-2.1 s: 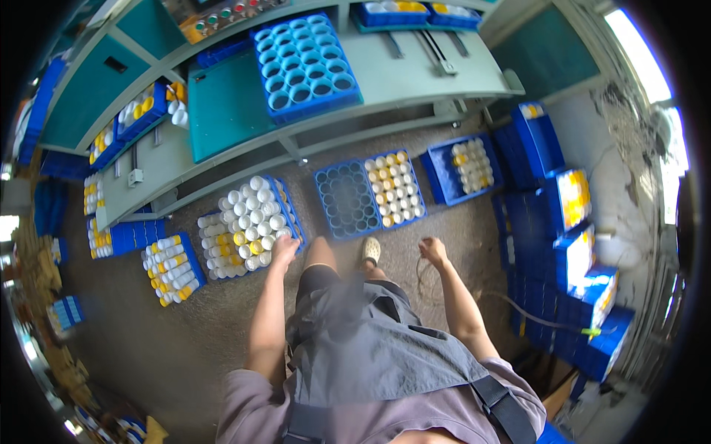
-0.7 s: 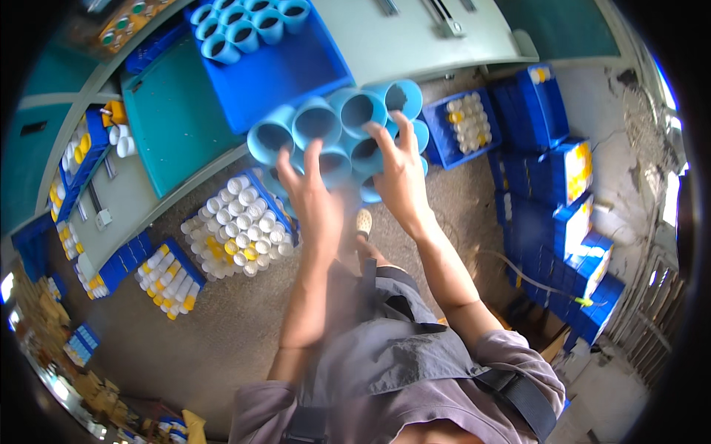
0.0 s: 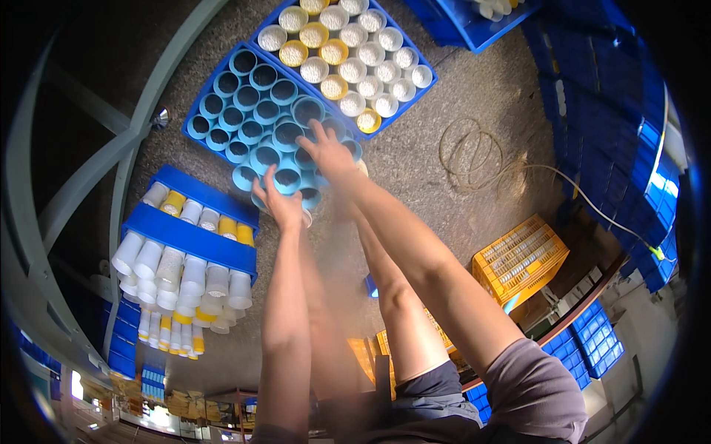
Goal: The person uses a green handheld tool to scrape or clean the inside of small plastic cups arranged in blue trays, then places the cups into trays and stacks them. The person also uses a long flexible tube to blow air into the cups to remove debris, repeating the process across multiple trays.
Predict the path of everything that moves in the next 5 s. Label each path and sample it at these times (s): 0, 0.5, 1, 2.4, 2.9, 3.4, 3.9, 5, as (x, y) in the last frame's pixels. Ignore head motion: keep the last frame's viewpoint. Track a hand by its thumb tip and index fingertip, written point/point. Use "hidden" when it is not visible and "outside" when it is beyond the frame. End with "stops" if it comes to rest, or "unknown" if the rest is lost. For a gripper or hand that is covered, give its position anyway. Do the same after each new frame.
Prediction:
bunch of light blue cups with dark contents: hidden hidden hidden outside (224, 111) (240, 109) (236, 104) (236, 104)
left hand: (298, 191)/(275, 166) (301, 189)/(270, 158) (73, 332)/(45, 300) outside (221, 171)/(190, 138) (239, 144)/(209, 111) (167, 176)/(158, 150) (352, 440)/(342, 426)
right hand: (318, 156)/(300, 143) (333, 153)/(312, 131) (346, 261)/(318, 224) unknown

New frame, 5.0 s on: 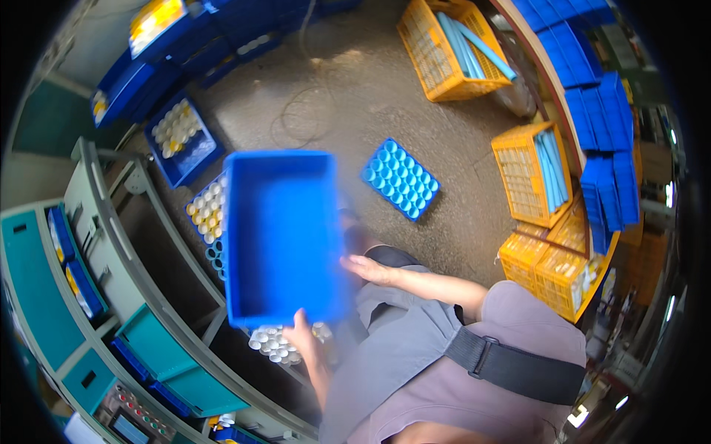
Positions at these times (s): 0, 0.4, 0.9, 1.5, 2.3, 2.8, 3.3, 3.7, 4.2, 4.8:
blue plastic tray: (284, 238) (463, 242) (452, 353) (478, 257) (460, 219) (481, 235) (561, 128) (604, 58) (597, 50) (599, 36)
blue tray of empty light blue cups: (400, 179) (400, 179) (400, 179) (289, 218) (151, 357) hidden hidden hidden hidden (144, 350)
left hand: (300, 311)/(295, 307) (379, 214)/(368, 207) (376, 161)/(364, 162) (281, 273)/(288, 278) (177, 350)/(194, 335) (378, 204)/(373, 203) unknown
right hand: (342, 263)/(333, 266) (465, 276)/(461, 275) (465, 373)/(459, 376) (483, 283)/(480, 286) (453, 225)/(448, 227) (475, 269)/(469, 268) (555, 183)/(550, 176) (605, 98)/(603, 96) (611, 86)/(615, 90) (572, 19)/(572, 15)

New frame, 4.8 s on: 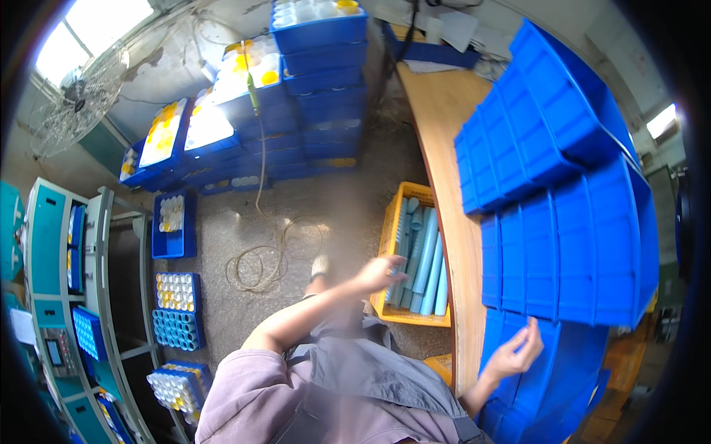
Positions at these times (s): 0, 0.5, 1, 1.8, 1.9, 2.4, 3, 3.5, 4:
green air blow gun with hose: (252, 91) (252, 91) (272, 74) (437, 119) (438, 111) (277, 195) (247, 254) (233, 216) (251, 245)
blue tray of white cups and one yellow cup: (318, 17) (318, 17) (318, 17) (315, 13) (311, 22) (231, 248) (250, 312) (255, 298) (267, 296)
left hand: (400, 279)/(400, 264) (248, 221)/(247, 221) (239, 145)/(240, 146) (299, 56)/(301, 60) (286, 86)/(289, 88) (234, 290)/(238, 301) (268, 350)/(280, 357) (279, 348)/(291, 354) (282, 337)/(292, 343)
right hand: (525, 326)/(532, 318) (259, 115)/(267, 98) (274, 82)/(276, 75) (432, 118)/(433, 115) (430, 113)/(432, 111) (293, 193)/(287, 182) (256, 257)/(252, 241) (240, 220)/(239, 204) (260, 248)/(254, 231)

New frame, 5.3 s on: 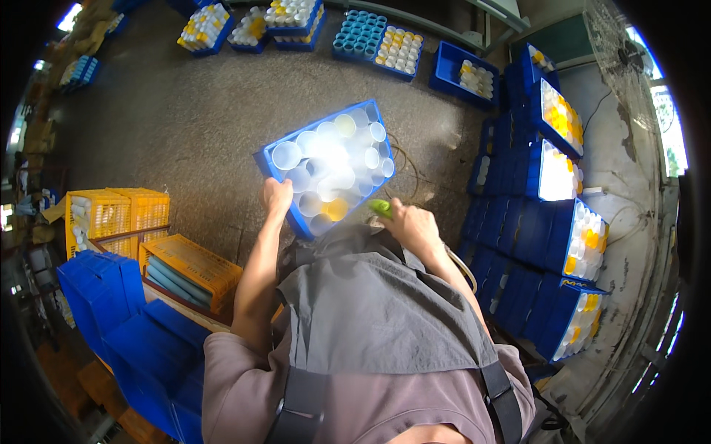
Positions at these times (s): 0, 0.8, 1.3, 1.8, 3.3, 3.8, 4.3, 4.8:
green air blow gun with hose: (381, 208) (398, 140) (343, 135) (297, 95) outside outside (383, 18) (362, 8)
blue tray of white cups and one yellow cup: (328, 169) (287, 120) (272, 105) (263, 75) outside outside stops
left hand: (288, 180)/(281, 188) (243, 150)/(240, 161) (238, 135)/(236, 146) (233, 102)/(229, 114) outside outside outside outside
right hand: (379, 218)/(399, 210) (395, 152)/(416, 154) (346, 150)/(369, 150) (306, 114)/(327, 109) outside outside/(377, 8) (372, 19)/(377, 26) (349, 18)/(358, 25)

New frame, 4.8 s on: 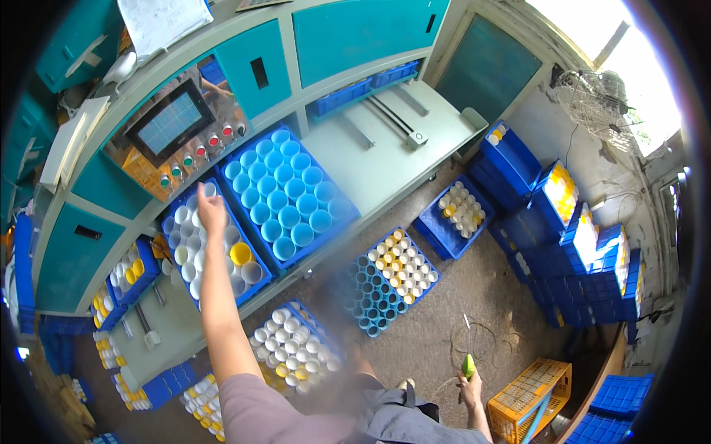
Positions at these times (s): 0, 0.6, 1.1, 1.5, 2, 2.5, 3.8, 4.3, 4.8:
green air blow gun with hose: (469, 365) (470, 399) (517, 436) outside hidden hidden hidden hidden hidden
left hand: (218, 202)/(202, 187) (346, 352)/(340, 350) (482, 435)/(472, 430) (486, 419)/(484, 411) (549, 406)/(554, 401) (519, 422)/(520, 418) unknown
right hand: (459, 374)/(465, 366) (461, 396)/(464, 390) (512, 432)/(507, 425) outside outside unknown

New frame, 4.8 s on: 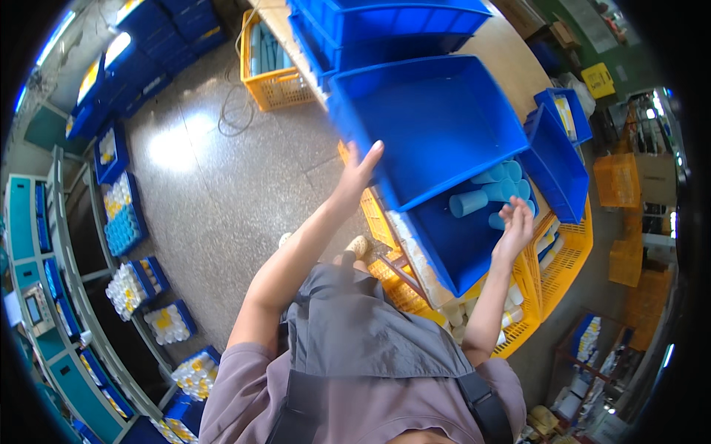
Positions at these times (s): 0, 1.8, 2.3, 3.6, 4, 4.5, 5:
orange crate of light blue cup stacks: (272, 61) (288, 71) (302, 83) (306, 96) stops
long tube-like stack of light blue cups: (329, 44) (329, 44) (329, 44) (341, 85) (287, 143) (273, 195) (228, 254)
left hand: (372, 146)/(364, 143) (289, 260)/(292, 268) (282, 273)/(286, 274) (267, 261)/(271, 264) (264, 288)/(257, 287) (275, 289)/(258, 282) (173, 227)/(173, 234)
right hand: (520, 205)/(517, 198) (289, 80)/(295, 75) (344, 121)/(347, 107) (336, 114)/(349, 107) (278, 198)/(291, 187) (290, 220)/(293, 206) (295, 278)/(290, 256)

